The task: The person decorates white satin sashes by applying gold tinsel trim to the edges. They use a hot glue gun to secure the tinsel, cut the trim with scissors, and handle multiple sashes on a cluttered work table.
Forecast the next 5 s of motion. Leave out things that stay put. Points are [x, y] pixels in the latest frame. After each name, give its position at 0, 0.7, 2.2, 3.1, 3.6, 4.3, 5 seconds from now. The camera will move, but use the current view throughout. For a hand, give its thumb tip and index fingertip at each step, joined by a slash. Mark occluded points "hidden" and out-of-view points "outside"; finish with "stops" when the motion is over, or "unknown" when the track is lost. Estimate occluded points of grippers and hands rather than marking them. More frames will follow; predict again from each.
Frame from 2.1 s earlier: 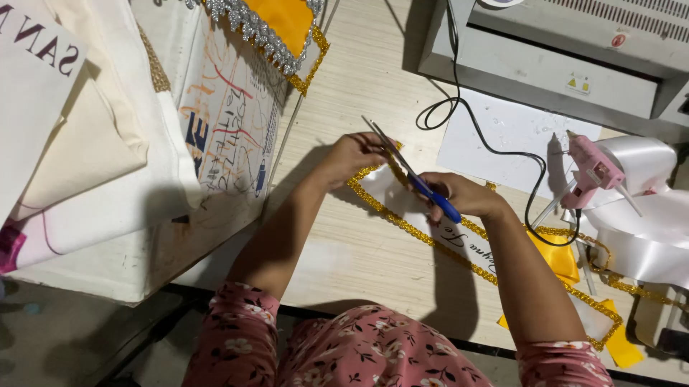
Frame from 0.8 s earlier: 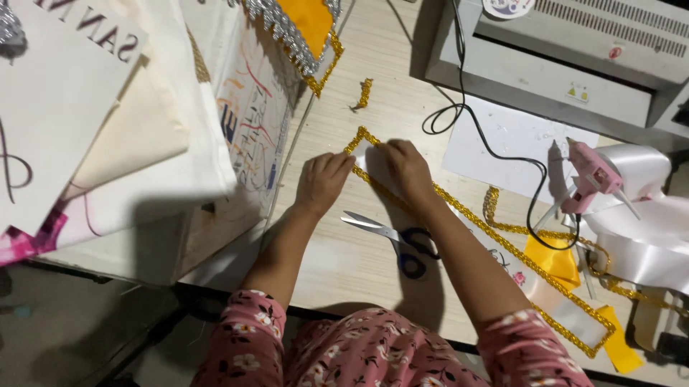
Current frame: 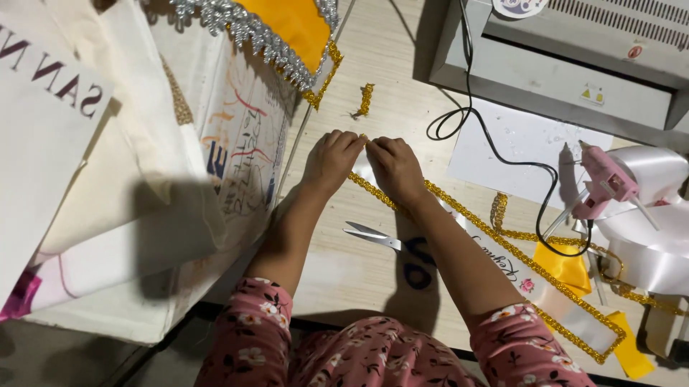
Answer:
gold-trimmed white Reyna Fe sash: [490, 254] [487, 251] [485, 253] [493, 252] [421, 200] [447, 216] [458, 219]
left hand: [357, 147]/[363, 136] [359, 147]/[362, 132] [336, 178]/[343, 165] [337, 175]/[342, 162] [340, 177]/[348, 164] [346, 175]/[343, 162] [369, 143]/[356, 129]
right hand: [372, 153]/[367, 143] [369, 152]/[364, 138] [368, 151]/[362, 140] [379, 143]/[374, 132] [383, 132]/[375, 131] [385, 114]/[386, 122] [390, 123]/[386, 98]

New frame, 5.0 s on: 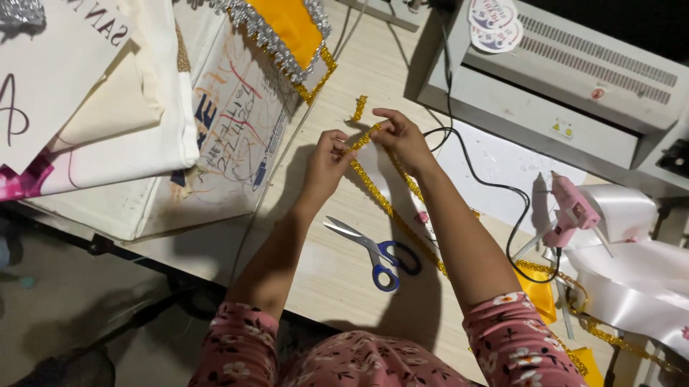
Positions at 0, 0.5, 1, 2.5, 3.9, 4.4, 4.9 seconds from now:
gold-trimmed white Reyna Fe sash: [431, 228] [447, 230] [433, 263] [398, 230] [542, 256] [595, 184] [669, 222]
left hand: [354, 151]/[344, 136] [385, 164]/[372, 126] [318, 137]/[315, 129] [306, 141]/[303, 121] [591, 114]/[610, 69] [467, 236]/[465, 225] [345, 198]/[351, 178]
right hand: [374, 134]/[373, 113] [408, 141]/[410, 120] [530, 239]/[522, 248] [437, 267]/[426, 267] outside/[629, 141] unknown

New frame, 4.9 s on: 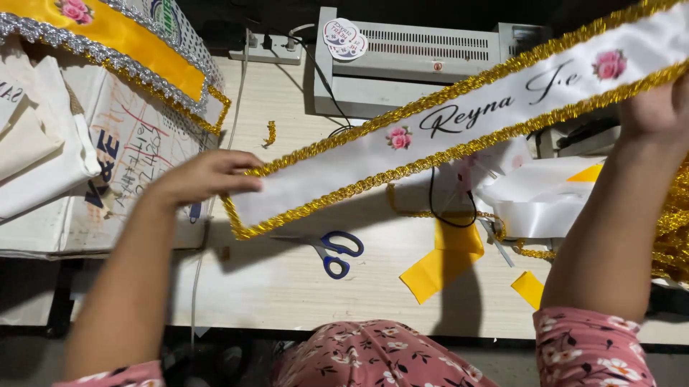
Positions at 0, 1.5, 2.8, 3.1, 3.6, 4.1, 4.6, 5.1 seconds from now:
gold-trimmed white Reyna Fe sash: [490, 108] [386, 222] [381, 233] [372, 230] [378, 230] [384, 234] stops
left hand: [261, 186]/[266, 174] [251, 179]/[236, 161] [241, 202]/[236, 199] stops

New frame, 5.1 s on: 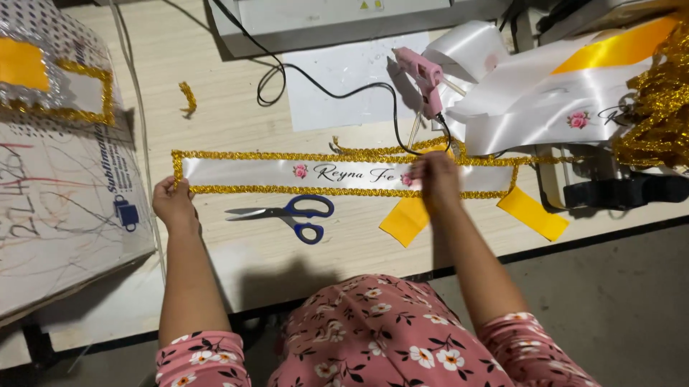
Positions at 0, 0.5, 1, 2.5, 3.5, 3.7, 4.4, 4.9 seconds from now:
gold-trimmed white Reyna Fe sash: [351, 175] [351, 173] [342, 163] outside outside outside outside outside
left hand: [184, 178]/[177, 177] [185, 176]/[179, 175] [149, 142]/[141, 136] outside outside outside outside outside
right hand: [426, 154]/[425, 158] [438, 164]/[439, 164] [470, 132]/[467, 126] [17, 58]/[35, 65] outside outside outside outside

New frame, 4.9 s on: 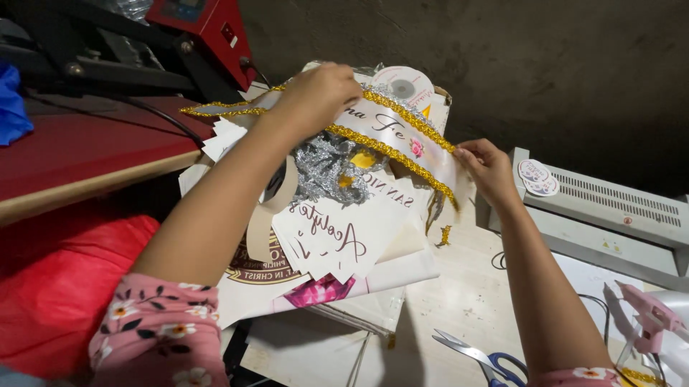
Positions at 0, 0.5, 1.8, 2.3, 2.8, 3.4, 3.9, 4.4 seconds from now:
gold-trimmed white Reyna Fe sash: [361, 116] [355, 135] stops
white Rosa Mystica sash: hidden hidden outside outside outside outside outside [504, 350]
left hand: [349, 97]/[353, 93] [391, 135]/[394, 127] outside outside outside outside [497, 351]/[495, 353] [393, 292]/[390, 284]
right hand: [459, 152]/[457, 151] [515, 264]/[508, 264] outside outside outside outside outside outside/[609, 385]

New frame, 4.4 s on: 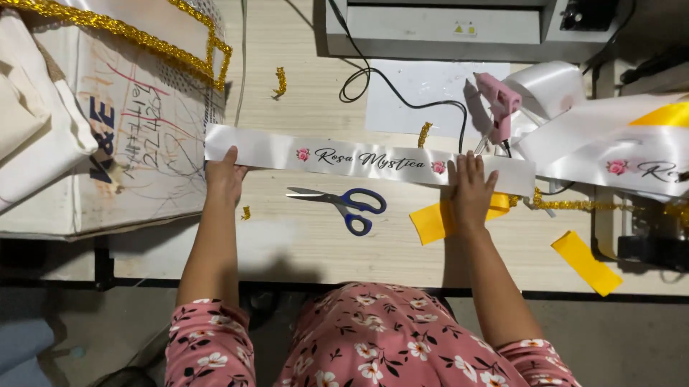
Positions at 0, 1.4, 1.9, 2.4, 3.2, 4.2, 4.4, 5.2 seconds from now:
blue-handled scissors: [339, 201] [339, 201] [339, 201] [339, 201] [339, 201] [346, 218] [343, 224] [343, 224]
white Rosa Mystica sash: [369, 161] [382, 173] [389, 178] [397, 177] [387, 178] [395, 171] [398, 173] [399, 179]
long gold tinsel trim: [527, 201] [527, 201] [527, 201] [561, 184] [580, 228] [568, 230] [568, 230] [597, 234]
left hand: [235, 148]/[233, 141] [435, 211]/[439, 206] [514, 206]/[527, 191] [502, 175]/[505, 159] [508, 197]/[507, 176] [349, 218]/[344, 204] [327, 201]/[320, 187] [349, 186]/[349, 175]
right hand: [459, 182]/[461, 157] [500, 208]/[506, 214] [522, 221]/[530, 207] [537, 201]/[552, 197] [570, 242]/[595, 232] [409, 200]/[408, 180] [409, 199]/[408, 181] [584, 244]/[591, 252]

